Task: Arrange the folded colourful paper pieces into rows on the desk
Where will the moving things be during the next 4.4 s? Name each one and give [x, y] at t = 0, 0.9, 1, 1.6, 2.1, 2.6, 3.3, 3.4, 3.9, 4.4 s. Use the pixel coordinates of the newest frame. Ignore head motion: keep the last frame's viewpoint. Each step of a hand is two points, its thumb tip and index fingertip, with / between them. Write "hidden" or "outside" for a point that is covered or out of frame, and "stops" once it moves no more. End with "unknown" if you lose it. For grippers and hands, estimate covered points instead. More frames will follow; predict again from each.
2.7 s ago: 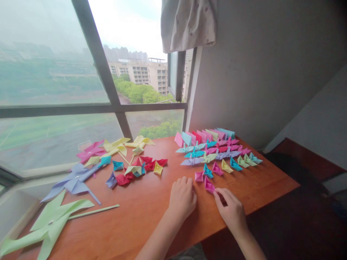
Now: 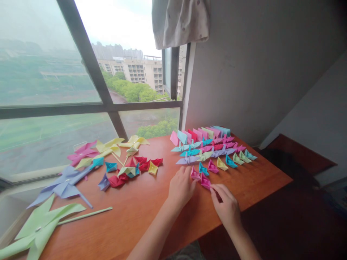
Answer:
left hand: [195, 181]/[193, 173] [200, 181]/[198, 166] [200, 180]/[197, 166] [196, 181]/[193, 167] [181, 197]/[184, 193] [192, 192]/[196, 184] [192, 190]/[196, 182] [191, 190]/[195, 185] [152, 186]/[154, 184] [120, 176]/[121, 172]
right hand: [213, 190]/[210, 188] [214, 190]/[210, 188] [214, 190]/[210, 188] [213, 191]/[209, 188] [211, 188]/[207, 186] [210, 186]/[206, 184] [210, 186]/[206, 183] [210, 186]/[206, 182] [198, 197]/[194, 192] [185, 199]/[180, 196]

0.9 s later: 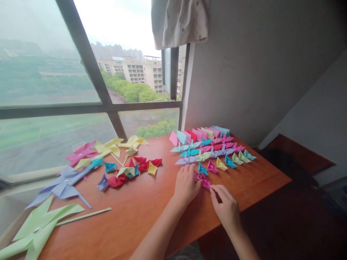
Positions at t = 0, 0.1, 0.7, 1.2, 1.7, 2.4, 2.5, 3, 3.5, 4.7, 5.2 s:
light green paper boat: [126, 172] [126, 172] [126, 172] [126, 172] [126, 172] [126, 172] [126, 172] [126, 172] [127, 173] [169, 205] [204, 182]
left hand: [200, 181]/[197, 166] [199, 180]/[196, 166] [195, 181]/[192, 167] [180, 198]/[184, 194] [191, 193]/[195, 184] [191, 191]/[195, 182] [191, 191]/[194, 186] [152, 187]/[154, 184] [119, 177]/[120, 172] [162, 205]/[163, 209] [162, 204]/[164, 202]
right hand: [213, 191]/[209, 188] [213, 191]/[209, 188] [212, 191]/[209, 188] [211, 188]/[207, 186] [209, 186]/[205, 184] [209, 186]/[205, 183] [209, 186]/[206, 183] [197, 197]/[193, 192] [184, 199]/[180, 197] [180, 210]/[174, 209] [213, 192]/[211, 189]

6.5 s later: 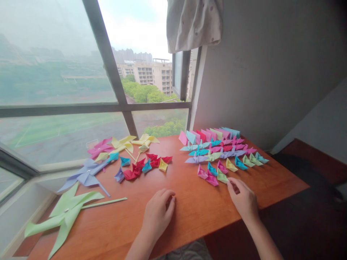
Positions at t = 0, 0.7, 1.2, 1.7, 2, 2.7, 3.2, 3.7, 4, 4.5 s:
yellow paper boat: [163, 166] [163, 166] [163, 166] [164, 166] [187, 169] [234, 177] [230, 174] stops
left hand: [173, 199]/[176, 199] [173, 199]/[176, 199] [172, 199]/[176, 199] [171, 200]/[176, 201] [172, 200]/[175, 201] [172, 199]/[175, 201] [172, 200]/[175, 201] [172, 200]/[175, 201] [172, 199]/[175, 201] [148, 180]/[151, 177]
right hand: [229, 183]/[228, 181] [230, 182]/[229, 179] [183, 184]/[180, 180] [169, 171]/[167, 173] [195, 177]/[192, 177] [239, 185]/[238, 182] [236, 180]/[234, 176] [236, 180]/[234, 176] [232, 180]/[231, 175] [189, 190]/[184, 186]

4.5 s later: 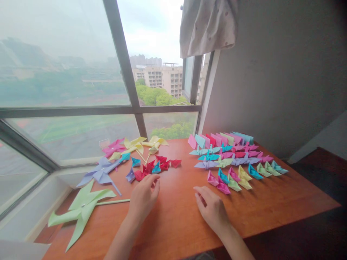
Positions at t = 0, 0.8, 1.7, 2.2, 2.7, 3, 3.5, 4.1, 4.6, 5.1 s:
blue paper boat: [156, 169] [156, 168] [189, 202] [189, 195] [244, 189] [262, 186] [256, 183] stops
left hand: [158, 181]/[160, 179] [151, 174]/[152, 175] [179, 205]/[185, 208] [178, 202]/[182, 195] [178, 203]/[182, 206] [178, 203]/[181, 206] [178, 202]/[181, 206] [177, 203]/[181, 206] [176, 205]/[180, 208] [174, 202]/[179, 201]
right hand: [198, 195]/[193, 191] [201, 194]/[196, 190] [197, 198]/[192, 197] [199, 197]/[197, 200] [256, 201]/[256, 198] [271, 193]/[271, 191] [263, 189]/[262, 187] [265, 189]/[266, 186] [208, 199]/[204, 197] [194, 198]/[189, 199]

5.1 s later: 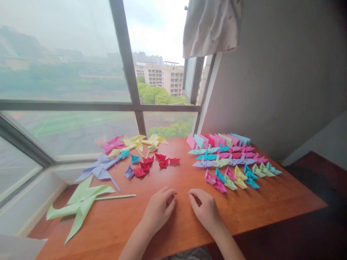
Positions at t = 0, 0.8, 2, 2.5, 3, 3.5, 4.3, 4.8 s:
lavender paper boat: [129, 173] [130, 171] [179, 197] [184, 190] [261, 180] stops
left hand: [172, 199]/[178, 198] [129, 177]/[129, 175] [168, 197]/[174, 199] [168, 199]/[173, 198] [169, 202]/[174, 200] [170, 202]/[174, 200] [171, 201]/[175, 200] [164, 193]/[168, 192]
right hand: [192, 195]/[188, 196] [193, 195]/[188, 196] [190, 198]/[186, 196] [195, 195]/[190, 195] [271, 188]/[271, 185] [271, 188]/[271, 186] [270, 187]/[271, 185] [204, 193]/[199, 193]

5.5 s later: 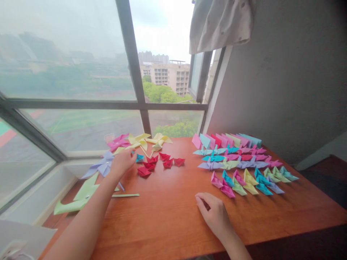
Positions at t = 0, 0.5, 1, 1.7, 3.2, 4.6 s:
blue paper boat: [139, 158] [138, 154] [184, 191] [192, 195] [285, 187] [285, 185]
left hand: [135, 155]/[136, 155] [132, 153]/[132, 153] [175, 186]/[176, 190] [180, 190]/[181, 186] [180, 193]/[183, 192] [181, 194]/[184, 194]
right hand: [200, 199]/[195, 200] [200, 198]/[195, 200] [200, 201]/[196, 194] [202, 202]/[198, 203] [296, 193]/[295, 191] [297, 192]/[296, 187]

